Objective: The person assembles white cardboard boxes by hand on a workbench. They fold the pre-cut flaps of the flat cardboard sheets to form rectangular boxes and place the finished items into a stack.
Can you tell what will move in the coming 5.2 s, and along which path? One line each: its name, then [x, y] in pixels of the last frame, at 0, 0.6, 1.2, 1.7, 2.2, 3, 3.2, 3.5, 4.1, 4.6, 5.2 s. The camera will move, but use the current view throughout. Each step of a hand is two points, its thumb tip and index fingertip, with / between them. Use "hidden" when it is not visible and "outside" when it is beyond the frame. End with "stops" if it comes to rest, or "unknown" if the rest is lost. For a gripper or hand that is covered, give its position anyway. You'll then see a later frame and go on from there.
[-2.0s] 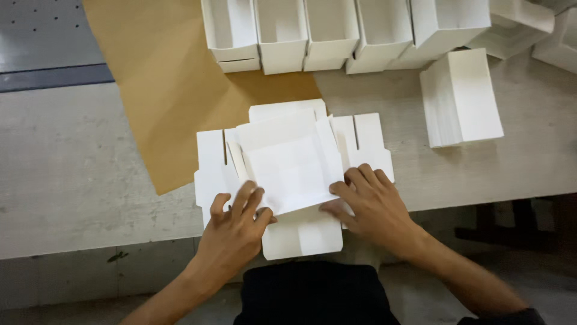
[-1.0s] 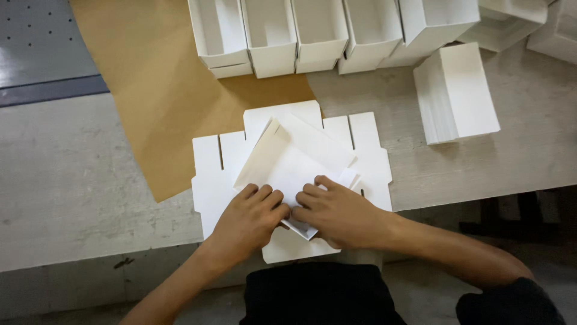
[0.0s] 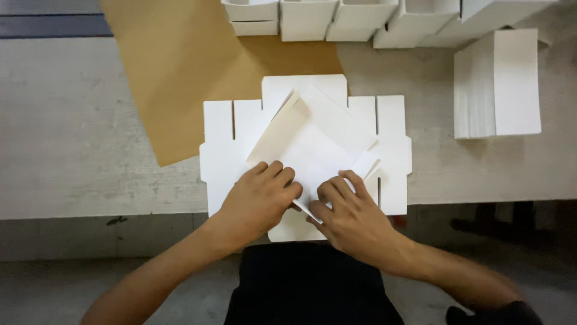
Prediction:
white cardboard box: [311, 155] [298, 150] [298, 151] [296, 152] [308, 154] [325, 154] [323, 151] [312, 184] stops
left hand: [287, 202]/[290, 192] [298, 221]/[299, 190] [309, 219]/[304, 203] [310, 211]/[290, 210] [291, 209]/[269, 203] [282, 190]/[281, 181] [296, 187]/[278, 182] [275, 192]/[270, 188] [279, 191]/[269, 187] [284, 195]/[274, 186] [287, 196]/[302, 193]
right hand: [310, 219]/[317, 209] [317, 207]/[317, 198] [317, 204]/[320, 194] [323, 199]/[316, 197] [344, 197]/[354, 181] [318, 192]/[313, 184] [313, 172]/[314, 147] [355, 177]/[326, 166] [326, 179]/[351, 171] [340, 179]/[336, 174] [333, 182]/[317, 185]

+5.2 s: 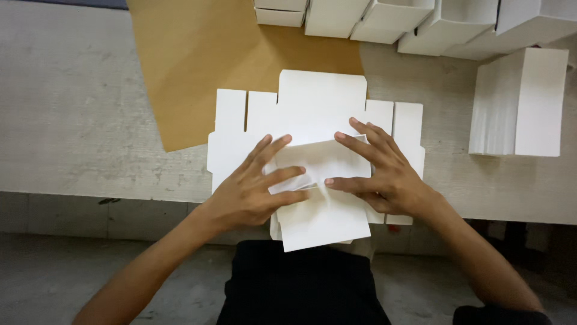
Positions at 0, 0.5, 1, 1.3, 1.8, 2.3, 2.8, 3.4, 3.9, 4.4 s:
white cardboard box: [323, 185] [320, 196] [320, 199] [322, 200] [324, 178] [320, 177] [322, 174] [318, 170] [321, 168] [316, 170]
left hand: [295, 196]/[311, 194] [296, 220]/[299, 206] [290, 253]/[302, 201] [287, 248]/[301, 205] [283, 214]/[297, 203] [276, 193]/[274, 189] [297, 210]/[289, 184] [292, 208]/[276, 199] [303, 206]/[289, 196] [304, 198]/[308, 201]
right hand: [343, 185]/[328, 187] [350, 193]/[331, 201] [367, 266]/[328, 203] [363, 205]/[329, 198] [342, 197]/[337, 173] [350, 194]/[356, 152] [352, 194]/[359, 175] [350, 183]/[365, 170] [353, 184]/[359, 179] [336, 225]/[330, 214]

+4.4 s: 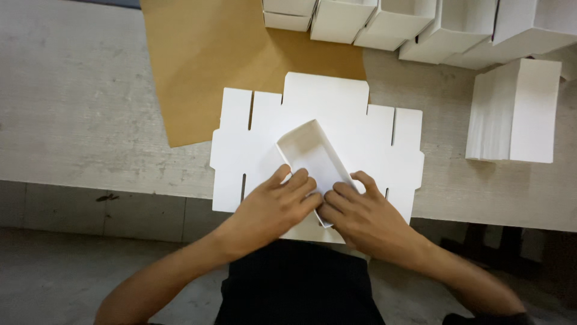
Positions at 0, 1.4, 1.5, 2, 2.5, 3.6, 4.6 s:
white cardboard box: [317, 170] [316, 168] [316, 176] [335, 168] [334, 167] [338, 176] [332, 176]
left hand: [305, 196]/[309, 199] [288, 184]/[302, 190] [281, 186]/[293, 189] [311, 218]/[316, 187] [310, 212]/[300, 204] [301, 209]/[285, 169] [303, 203]/[281, 160]
right hand: [335, 225]/[330, 213] [318, 214]/[340, 219] [350, 212]/[351, 211] [320, 201]/[331, 197] [325, 204]/[329, 193] [354, 208]/[389, 161] [348, 226]/[375, 170]

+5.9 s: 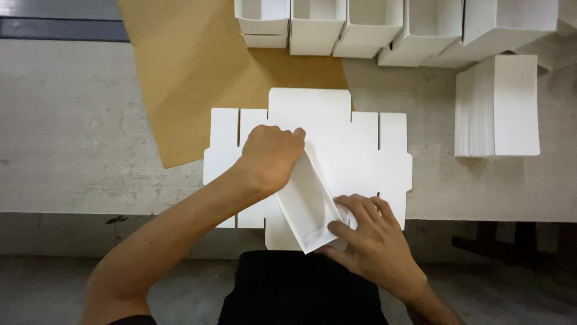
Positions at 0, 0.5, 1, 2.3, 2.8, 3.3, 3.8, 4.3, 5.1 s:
white cardboard box: [305, 197] [306, 198] [345, 168] outside outside outside [375, 144] [323, 172] [325, 180]
white rectangular insert card: [517, 105] [517, 105] [517, 105] [517, 105] [516, 107] [543, 119] [576, 162] [358, 211] [325, 180]
left hand: [268, 168]/[286, 150] [292, 150]/[286, 157] [270, 120]/[277, 112] [299, 241]/[312, 207] [303, 242]/[313, 206] [422, 96]/[436, 24] [313, 130]/[317, 133] [293, 149]/[308, 134] [296, 149]/[308, 131]
right hand: [321, 246]/[336, 230] [336, 235]/[333, 233] [377, 211]/[370, 209] [350, 203]/[358, 170] [512, 159]/[510, 141] [568, 158]/[562, 150] outside [396, 240]/[381, 242] [346, 213]/[334, 208]

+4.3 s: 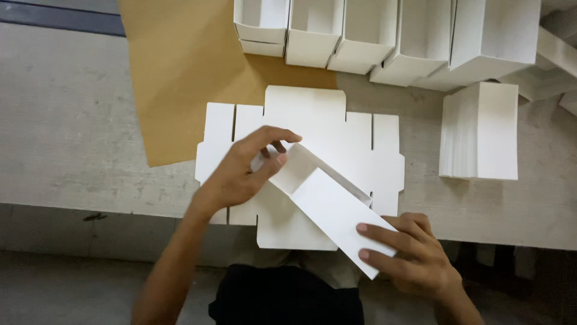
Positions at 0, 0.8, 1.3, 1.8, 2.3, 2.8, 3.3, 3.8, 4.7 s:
white cardboard box: [311, 181] [312, 188] [311, 196] [311, 197] [311, 196] [317, 198] [319, 194] [426, 86] [451, 13]
white rectangular insert card: [343, 221] [312, 188] [310, 193] [310, 195] [313, 194] [315, 190] [317, 188] [422, 89] [448, 8]
left hand: [283, 155]/[298, 141] [286, 156]/[299, 139] [289, 158]/[300, 144] [288, 156]/[301, 145] [290, 155]/[299, 146] [292, 154]/[302, 145] [291, 153]/[303, 142] [279, 151]/[290, 122] [264, 204]/[264, 171]
right hand: [379, 253]/[363, 254] [331, 223]/[319, 217] [328, 228]/[317, 218] [315, 254]/[325, 221] [321, 243]/[325, 232] [308, 246]/[313, 225] [302, 241]/[313, 226] [378, 152]/[399, 113] [354, 246]/[366, 176]

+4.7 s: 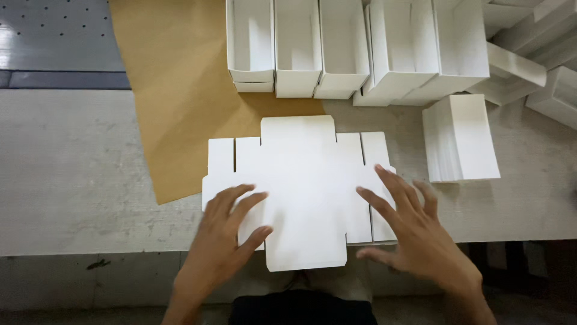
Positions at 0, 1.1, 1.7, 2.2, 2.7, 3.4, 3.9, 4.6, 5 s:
left hand: [268, 227]/[264, 197] [219, 219]/[200, 197] [227, 225]/[192, 194] [289, 264]/[295, 221] [287, 259]/[298, 223] [286, 270]/[295, 228] [293, 274]/[292, 232] [266, 229]/[281, 214] [279, 203]/[263, 188]
right hand: [357, 259]/[358, 191] [366, 213]/[393, 167] [360, 232]/[393, 175] [322, 267]/[315, 220] [327, 262]/[315, 222] [324, 269]/[315, 227] [324, 275]/[317, 229] [335, 231]/[325, 209] [327, 203]/[337, 182]

